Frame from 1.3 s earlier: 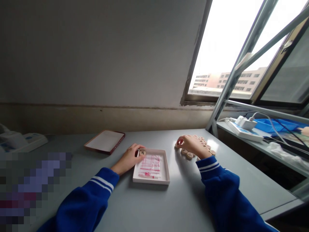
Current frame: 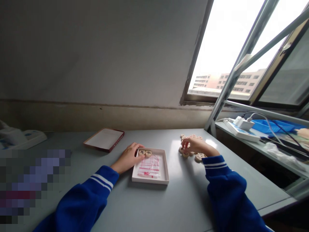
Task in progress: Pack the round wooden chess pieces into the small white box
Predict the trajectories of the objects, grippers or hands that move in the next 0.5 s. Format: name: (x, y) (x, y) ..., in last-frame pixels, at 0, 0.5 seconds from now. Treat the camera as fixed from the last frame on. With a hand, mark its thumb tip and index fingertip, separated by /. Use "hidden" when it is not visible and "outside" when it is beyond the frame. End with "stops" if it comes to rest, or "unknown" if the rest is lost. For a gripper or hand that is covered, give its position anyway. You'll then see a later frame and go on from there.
round wooden chess piece: (182, 149) (169, 145)
right hand: (185, 151)/(185, 148) (169, 147)/(169, 147)

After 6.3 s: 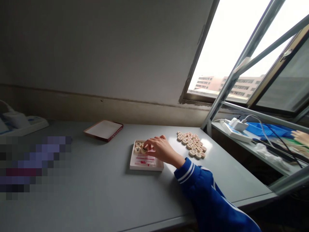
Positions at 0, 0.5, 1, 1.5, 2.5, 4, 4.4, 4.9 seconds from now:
round wooden chess piece: hidden hidden hidden (185, 142) (150, 150) stops
right hand: (146, 153)/(145, 147) (146, 153)/(146, 147) (168, 140)/(169, 137) (184, 142)/(185, 141) (151, 152)/(152, 149) (156, 152)/(157, 147) (156, 146)/(158, 148) (169, 134)/(170, 138)

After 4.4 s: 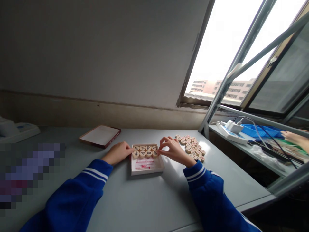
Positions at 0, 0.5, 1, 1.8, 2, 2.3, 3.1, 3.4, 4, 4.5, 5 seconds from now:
round wooden chess piece: hidden hidden (179, 140) (142, 156) (137, 158) (137, 158) (137, 158) (137, 158) hidden hidden hidden
round wooden chess piece: hidden hidden hidden hidden hidden hidden (152, 152) (145, 158) stops
round wooden chess piece: hidden hidden hidden hidden hidden hidden hidden hidden (182, 142) (161, 150) (150, 159)
left hand: (135, 149)/(128, 158) (136, 148)/(130, 157) (136, 147)/(133, 153) (141, 145)/(129, 159) (140, 146)/(128, 161) (143, 155)/(129, 161) (141, 148)/(130, 159) (142, 149)/(130, 159) (144, 155)/(130, 159) stops
right hand: (155, 151)/(157, 152) (168, 138)/(169, 142) (181, 140)/(177, 137) (142, 159)/(142, 154) (140, 159)/(140, 155) (168, 139)/(169, 134) (151, 156)/(150, 150) (145, 161)/(146, 156) (180, 143)/(180, 141) (162, 153)/(160, 148) (152, 162)/(153, 156)

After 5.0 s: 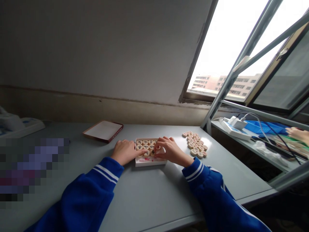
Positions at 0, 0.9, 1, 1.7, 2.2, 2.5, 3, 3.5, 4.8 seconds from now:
round wooden chess piece: hidden (188, 147) (188, 146) (184, 148) (162, 149) (159, 152) stops
round wooden chess piece: hidden hidden hidden hidden hidden hidden hidden (172, 150) (139, 159)
left hand: (147, 149)/(133, 152) (147, 147)/(133, 154) (147, 147)/(133, 154) (147, 147)/(134, 153) (146, 148)/(133, 151) (146, 147)/(133, 151) (146, 147)/(134, 153) (145, 150)/(134, 154) (147, 156)/(136, 153)
right hand: (154, 156)/(155, 151) (188, 145)/(189, 146) (188, 145)/(188, 146) (184, 147)/(185, 147) (163, 151)/(163, 147) (159, 153)/(162, 150) (182, 145)/(181, 144) (173, 153)/(171, 148) (204, 159)/(203, 156)

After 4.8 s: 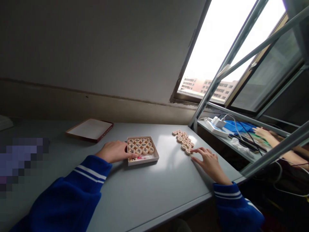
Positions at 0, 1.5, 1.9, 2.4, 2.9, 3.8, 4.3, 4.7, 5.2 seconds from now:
round wooden chess piece: (188, 152) (141, 156) stops
round wooden chess piece: hidden hidden hidden (184, 147) (183, 149) (149, 155) stops
right hand: (192, 156)/(191, 153) (140, 159)/(138, 156) (142, 157)/(144, 158) (154, 150)/(154, 152) (184, 151)/(182, 149) (151, 156)/(150, 153) (165, 152)/(163, 151) (154, 153)/(154, 153) (179, 141)/(180, 139)

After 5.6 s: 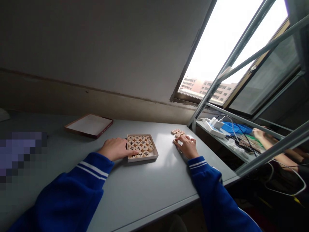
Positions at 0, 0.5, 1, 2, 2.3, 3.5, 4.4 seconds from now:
round wooden chess piece: (175, 141) (155, 151) (154, 152) stops
left hand: (140, 151)/(127, 148) (140, 151)/(128, 148) (140, 151)/(127, 148) (128, 132)/(129, 135) (133, 136)/(130, 136) (130, 137)/(128, 142) (137, 139)/(135, 146)
right hand: (175, 141)/(176, 141) (156, 153)/(156, 147) (155, 152)/(155, 153) (134, 136)/(136, 136) (135, 132)/(135, 132) (146, 138)/(145, 133) (177, 135)/(176, 131)

